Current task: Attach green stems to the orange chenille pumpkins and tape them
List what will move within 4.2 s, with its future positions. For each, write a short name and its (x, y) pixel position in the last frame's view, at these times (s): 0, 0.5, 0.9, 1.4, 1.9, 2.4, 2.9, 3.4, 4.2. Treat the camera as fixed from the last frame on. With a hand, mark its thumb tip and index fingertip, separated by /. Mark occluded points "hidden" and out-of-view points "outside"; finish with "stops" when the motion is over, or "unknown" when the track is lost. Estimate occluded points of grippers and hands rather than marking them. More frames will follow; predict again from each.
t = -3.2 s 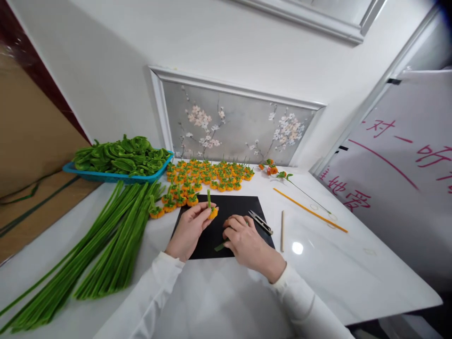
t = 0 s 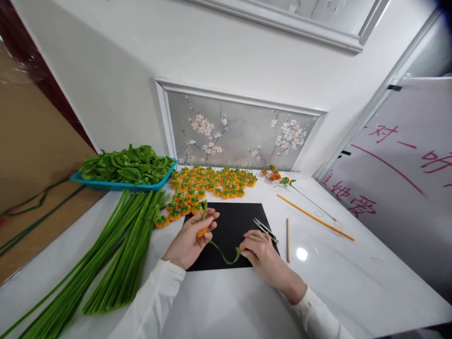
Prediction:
orange chenille pumpkin with green stem: (203, 230) (224, 247) (228, 253) (203, 230) (202, 228) (201, 226) (218, 221) (224, 225) (227, 226)
green floral tape roll: (240, 250) (241, 256) (245, 258) (248, 250) (253, 240) stops
left hand: (215, 221)/(216, 214) (233, 255)/(245, 244) (237, 258)/(242, 258) (211, 219)/(206, 222) (208, 213)/(208, 213) (205, 209)/(207, 215) (217, 219)/(217, 217) (224, 222)/(224, 215) (228, 224)/(229, 220)
right hand: (247, 249)/(241, 256) (240, 248)/(239, 256) (240, 249)/(242, 262) (239, 256)/(238, 262) (246, 221)/(239, 215) (220, 225)/(216, 230) (242, 214)/(238, 220) (234, 221)/(233, 228) (240, 220)/(237, 223)

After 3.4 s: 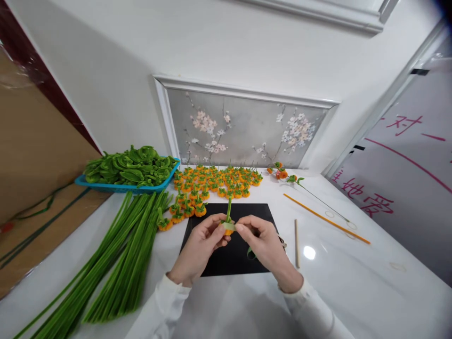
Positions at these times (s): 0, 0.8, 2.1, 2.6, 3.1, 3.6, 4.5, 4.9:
orange chenille pumpkin with green stem: (228, 229) (231, 230) (233, 234) (233, 237) (236, 235) (237, 236) (232, 235) (236, 246)
left hand: (228, 226)/(228, 218) (232, 229)/(233, 223) (234, 231)/(234, 227) (232, 231)/(232, 229) (234, 232)/(234, 235) (233, 233)/(237, 232) (239, 238)/(240, 231) (237, 232)/(240, 246)
right hand: (238, 225)/(237, 232) (244, 223)/(242, 226) (239, 229)/(239, 232) (237, 232)/(239, 236) (239, 230)/(240, 237) (239, 228)/(237, 230) (238, 231)/(241, 237) (242, 241)/(242, 247)

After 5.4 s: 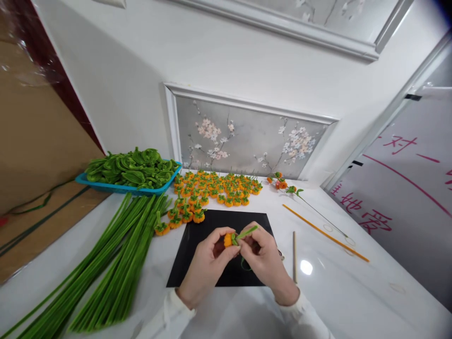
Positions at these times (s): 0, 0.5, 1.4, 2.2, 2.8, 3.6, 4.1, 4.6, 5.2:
orange chenille pumpkin with green stem: (230, 240) (232, 240) (228, 251) (232, 248) (230, 239) (230, 239) (230, 247) (215, 244) (222, 257)
left hand: (239, 246)/(237, 234) (231, 240)/(237, 229) (228, 233)/(233, 231) (231, 234)/(234, 238) (235, 244)/(236, 236) (235, 240)/(234, 234) (235, 246)/(235, 247) (222, 235)/(217, 240) (234, 249)/(230, 255)
right hand: (241, 241)/(241, 248) (241, 241)/(237, 244) (238, 245)/(233, 249) (242, 240)/(236, 246) (239, 238)/(237, 239) (239, 238)/(234, 246) (238, 240)/(237, 244) (241, 238)/(235, 233) (226, 252)/(232, 255)

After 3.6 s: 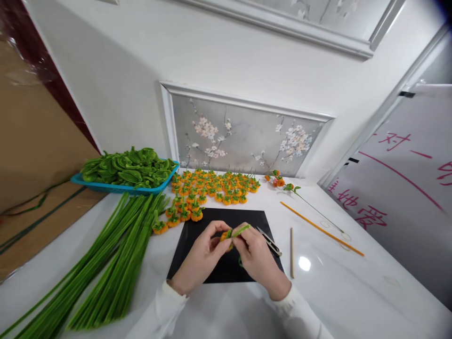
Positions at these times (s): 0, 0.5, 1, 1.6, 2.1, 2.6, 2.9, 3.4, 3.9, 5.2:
orange chenille pumpkin with green stem: (227, 236) (227, 245) (212, 242) (219, 255) (221, 256) (224, 242) (222, 244) (225, 239) (223, 243) (224, 243)
left hand: (232, 238)/(231, 231) (232, 243)/(233, 244) (219, 233)/(214, 238) (231, 246)/(227, 252) (228, 239)/(226, 249) (233, 252)/(230, 235) (224, 227)/(224, 231) (231, 246)/(231, 233) (224, 227)/(226, 227) (231, 249)/(233, 238)
right hand: (236, 236)/(231, 243) (235, 238)/(234, 242) (238, 235)/(232, 230) (223, 249)/(229, 252) (226, 248)/(223, 247) (232, 237)/(230, 240) (231, 239)/(227, 245) (233, 236)/(232, 243) (234, 238)/(228, 243) (232, 239)/(231, 251)

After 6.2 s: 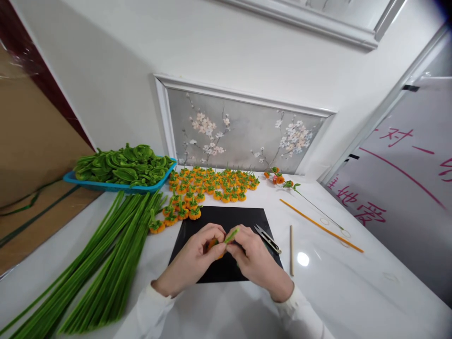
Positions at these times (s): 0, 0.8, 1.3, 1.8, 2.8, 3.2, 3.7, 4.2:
orange chenille pumpkin with green stem: (215, 244) (221, 247) (218, 244) (220, 250) (221, 255) (224, 247) stops
left hand: (226, 243)/(224, 252) (231, 253)/(228, 232) (229, 245)/(230, 246) (225, 240)/(230, 244) (232, 248)/(225, 254) (235, 260)/(232, 234) (230, 241)/(236, 237) (234, 248)/(235, 230)
right hand: (230, 244)/(226, 251) (233, 239)/(233, 249) (233, 239)/(231, 246) (231, 240)/(228, 247) (232, 241)/(224, 248) (236, 236)/(232, 243) stops

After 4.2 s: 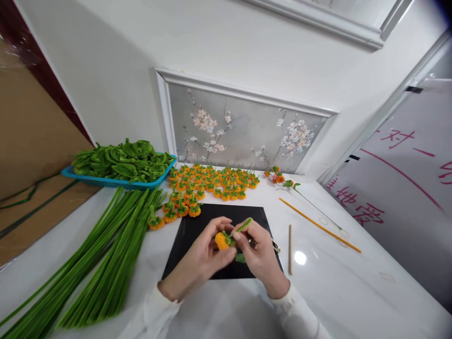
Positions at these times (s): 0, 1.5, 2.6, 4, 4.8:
orange chenille pumpkin with green stem: (223, 241) (215, 244) (220, 248) (221, 247) (219, 260)
left hand: (234, 245)/(235, 228) (229, 244)/(224, 250) (224, 242)/(227, 239) (236, 249)/(236, 236) (232, 251)/(232, 256)
right hand: (237, 233)/(234, 240) (230, 239)/(225, 244) (230, 235)/(229, 245) (234, 237)/(236, 247) (229, 242)/(230, 250)

